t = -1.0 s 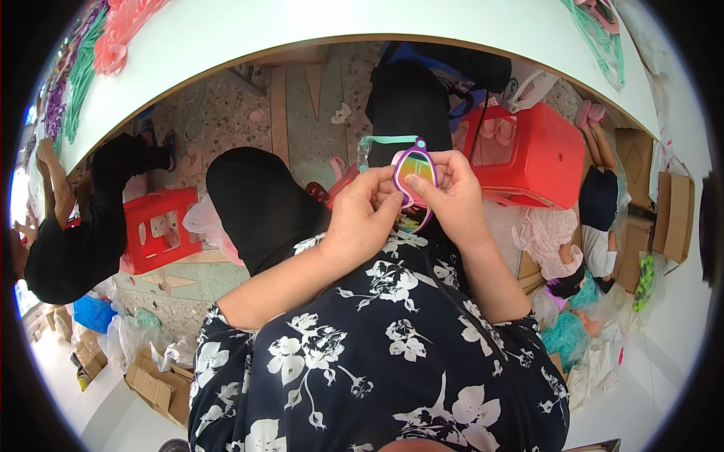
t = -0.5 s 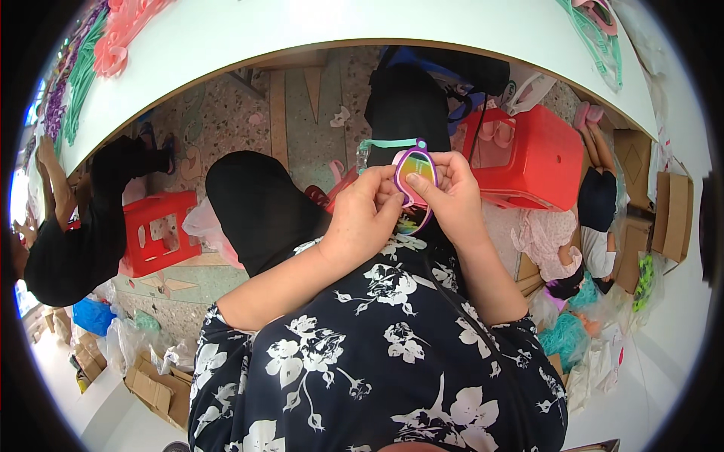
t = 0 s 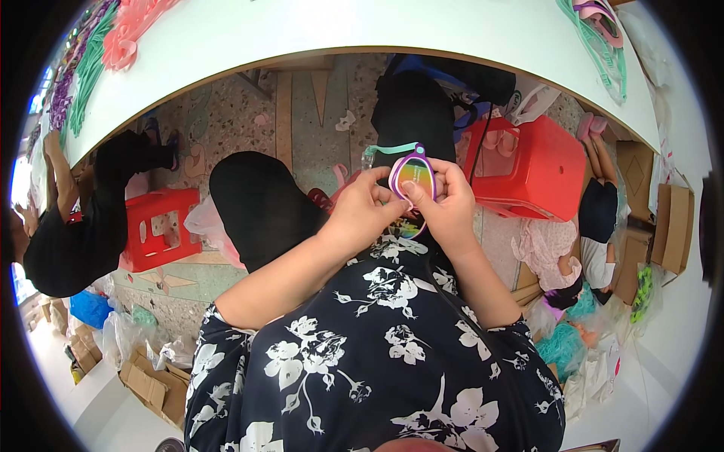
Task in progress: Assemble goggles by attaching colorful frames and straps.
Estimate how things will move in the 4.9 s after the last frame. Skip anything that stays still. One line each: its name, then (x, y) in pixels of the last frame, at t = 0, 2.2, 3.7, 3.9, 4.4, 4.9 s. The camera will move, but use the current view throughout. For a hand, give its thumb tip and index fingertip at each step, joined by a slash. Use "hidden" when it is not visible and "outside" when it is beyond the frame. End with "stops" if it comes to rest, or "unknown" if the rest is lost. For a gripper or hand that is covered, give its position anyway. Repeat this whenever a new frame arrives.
purple and pink goggles with green strap: (412, 190) (394, 169) (393, 167) (392, 167) (393, 167) (416, 181)
left hand: (406, 204)/(395, 186) (388, 156)/(389, 169) (388, 151)/(388, 163) (389, 152)/(389, 164) (389, 155)/(390, 166) (415, 169)/(410, 174)
right hand: (407, 185)/(421, 167) (399, 163)/(404, 140) (395, 155)/(398, 135) (396, 155)/(398, 135) (397, 155)/(399, 136) (415, 174)/(425, 148)

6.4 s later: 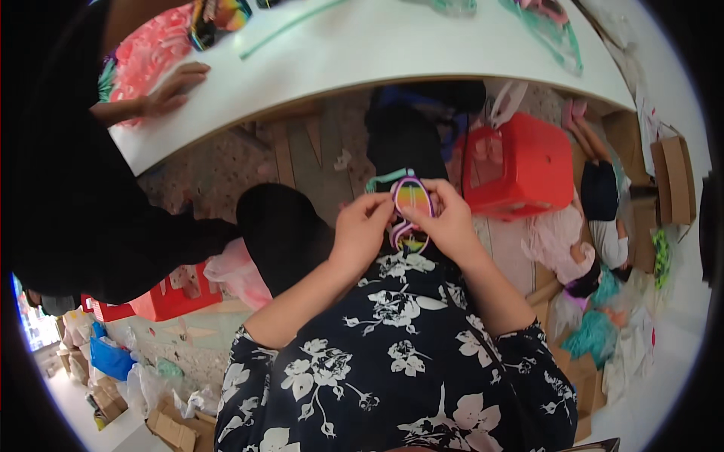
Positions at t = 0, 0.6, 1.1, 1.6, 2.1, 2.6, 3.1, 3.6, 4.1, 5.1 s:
purple and pink goggles with green strap: (412, 212) (405, 211) (400, 226) (384, 230) (382, 238) (387, 252) (390, 250) (388, 247) (392, 239) (394, 227)
left hand: (390, 203)/(394, 199) (389, 211)/(388, 201) (380, 233)/(387, 195) (376, 239)/(369, 211) (377, 248)/(365, 222) (382, 264)/(371, 234) (378, 277)/(370, 257) (377, 264)/(368, 230) (389, 255)/(384, 223) (386, 223)/(380, 212)
right hand: (405, 209)/(414, 189) (396, 211)/(403, 188) (389, 233)/(378, 204) (408, 255)/(415, 231) (405, 260)/(406, 244) (399, 272)/(398, 232) (401, 266)/(399, 236) (401, 260)/(402, 229) (405, 254)/(402, 218) (394, 245)/(394, 215)

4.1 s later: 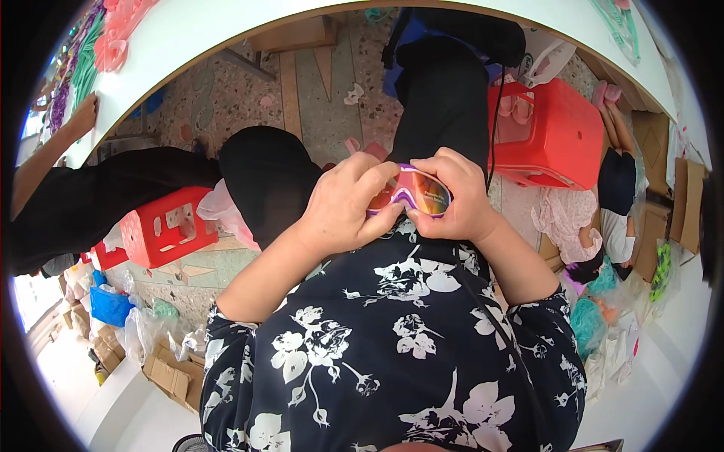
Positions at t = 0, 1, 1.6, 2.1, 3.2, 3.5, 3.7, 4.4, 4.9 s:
purple and pink goggles with green strap: (404, 189) (405, 180) (402, 178) (396, 202) (408, 191) (400, 172) (370, 153) (491, 122) outside
left hand: (398, 208)/(396, 170) (398, 168)/(392, 155) (393, 165)/(384, 154) (381, 233)/(380, 173) (402, 198)/(399, 159) (389, 184)/(385, 147) (350, 163)/(357, 121) (371, 167)/(379, 97) (366, 161)/(369, 141)
right hand: (417, 208)/(419, 165) (405, 195)/(408, 160) (411, 199)/(407, 155) (419, 228)/(410, 175) (409, 198)/(421, 165) (415, 189)/(415, 151) (441, 120)/(431, 94) (564, 96)/(562, 87) unknown

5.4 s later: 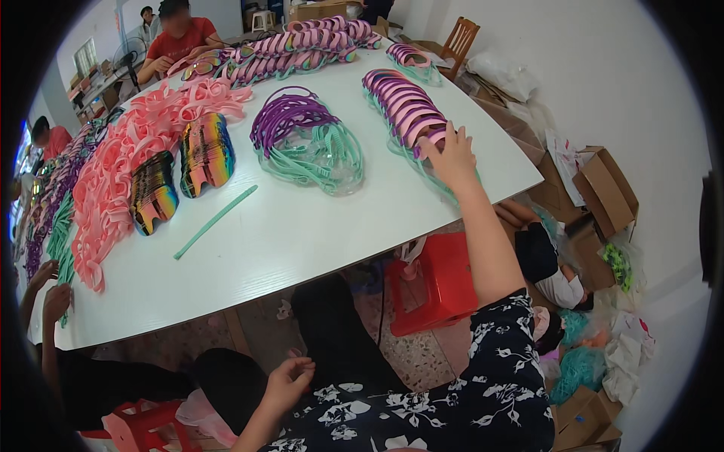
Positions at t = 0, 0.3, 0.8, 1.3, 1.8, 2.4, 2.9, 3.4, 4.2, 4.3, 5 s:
purple and pink goggles with green strap: (434, 140) (421, 126) (423, 121) (425, 130) stops
rainbow mirrored lens: hidden hidden hidden hidden (204, 175) (210, 173) (188, 171) (280, 366) (290, 416) (290, 415) (283, 408)
pink silicone goggle gasket: hidden hidden hidden hidden hidden hidden (66, 267) (250, 358) (275, 388) stops
right hand: (422, 142)/(452, 122) (402, 129)/(439, 111) (404, 116)/(443, 99) (230, 213)/(235, 212) (223, 180)/(207, 156) (225, 177)/(215, 156) (196, 185)/(197, 163) (284, 367)/(259, 353) (309, 417)/(288, 406) (310, 417)/(289, 407) (303, 410)/(284, 397)

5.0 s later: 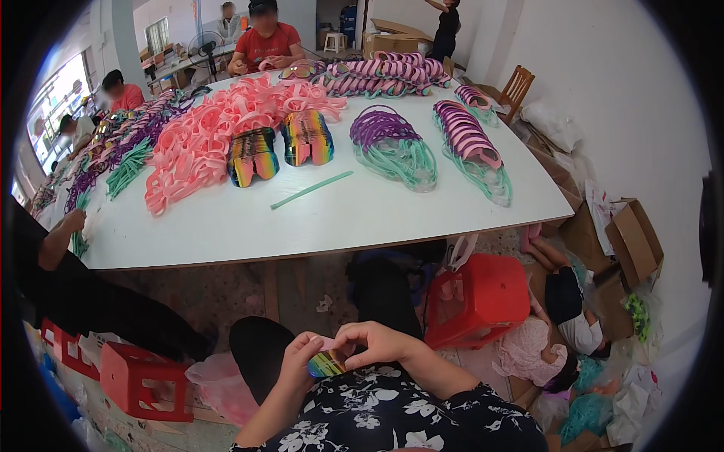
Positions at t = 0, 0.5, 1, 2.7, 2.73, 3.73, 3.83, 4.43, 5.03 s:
rainbow mirrored lens: (327, 363) (347, 301) (366, 290) (364, 290) (361, 291) (339, 305) (340, 305) (345, 304) (338, 313)
pink silicone goggle gasket: (325, 345) (317, 339) (315, 346) (308, 339) (307, 340) (316, 309) (317, 308) (318, 315) (315, 319)
left hand: (317, 338)/(319, 341) (311, 332)/(313, 331) (315, 337)/(316, 338) (300, 330)/(304, 330) (298, 328)/(302, 327) (304, 290)/(310, 288) (306, 288)/(312, 289) (303, 289)/(312, 290) (302, 296)/(311, 299)
right hand: (348, 366)/(332, 351) (361, 312)/(356, 298) (372, 302)/(368, 288) (369, 301)/(367, 284) (368, 302)/(366, 285) (351, 321)/(355, 300) (352, 321)/(356, 299) (357, 320)/(362, 299) (349, 329)/(354, 307)

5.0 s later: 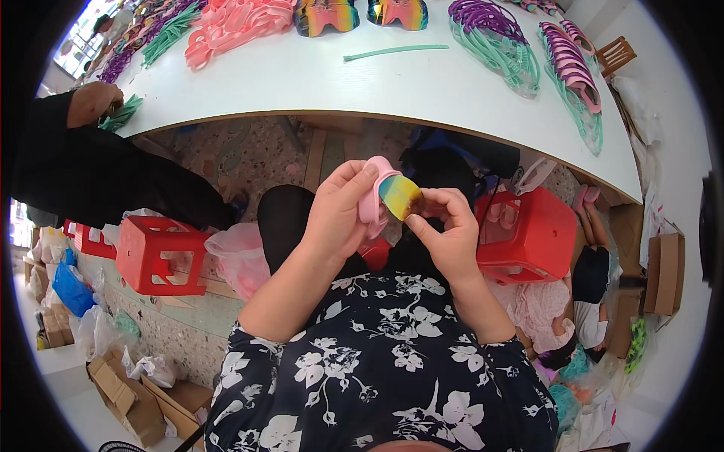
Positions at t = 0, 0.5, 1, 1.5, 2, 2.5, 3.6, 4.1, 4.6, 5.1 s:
rainbow mirrored lens: (400, 197) (398, 195) (398, 194) (398, 195) (397, 203) (385, 209) (397, 206) (395, 206) stops
pink silicone goggle gasket: (374, 197) (373, 199) (372, 206) (376, 206) (376, 204) (371, 207) (375, 206) (372, 207) (373, 207) (373, 214)
left hand: (366, 164)/(375, 170) (362, 164)/(373, 171) (366, 168)/(378, 176) (369, 169)/(379, 178) (370, 174)/(372, 177) (357, 195)/(367, 181) (368, 216)/(371, 188) (368, 221)/(367, 190) (370, 221)/(369, 190) (378, 229)/(368, 187)

